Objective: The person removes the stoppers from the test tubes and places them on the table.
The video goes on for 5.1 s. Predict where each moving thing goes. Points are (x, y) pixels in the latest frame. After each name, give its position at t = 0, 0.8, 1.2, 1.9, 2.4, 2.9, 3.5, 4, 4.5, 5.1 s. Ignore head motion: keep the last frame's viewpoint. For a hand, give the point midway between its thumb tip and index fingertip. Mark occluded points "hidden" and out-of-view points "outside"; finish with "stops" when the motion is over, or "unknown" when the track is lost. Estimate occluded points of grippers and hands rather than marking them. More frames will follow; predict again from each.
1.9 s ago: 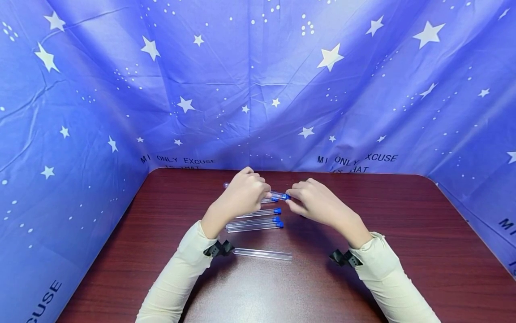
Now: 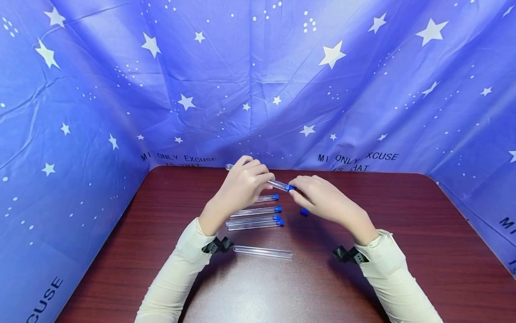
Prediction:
clear test tube: (258, 178) (255, 176) (253, 174) (253, 174) (254, 177) (257, 201) (261, 222) (263, 231) (261, 234) (260, 236)
blue stopper: (290, 188) (287, 182) (286, 180) (288, 176) (299, 174) (301, 191) (300, 212) (302, 219) (303, 223) (303, 223)
left hand: (280, 182) (277, 178) (275, 174) (274, 172) (278, 176) (277, 205) (281, 226) (286, 231) stops
right hand: (297, 192) (297, 186) (297, 183) (299, 176) (308, 176) (313, 193) (312, 214) (314, 221) stops

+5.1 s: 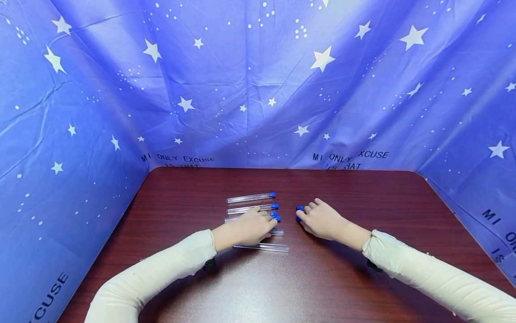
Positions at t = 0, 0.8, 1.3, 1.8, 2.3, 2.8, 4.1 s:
left hand: (281, 230) (280, 231) (281, 231) (280, 220) (275, 218) stops
right hand: (309, 219) (307, 219) (306, 218) (296, 216) (287, 218) stops

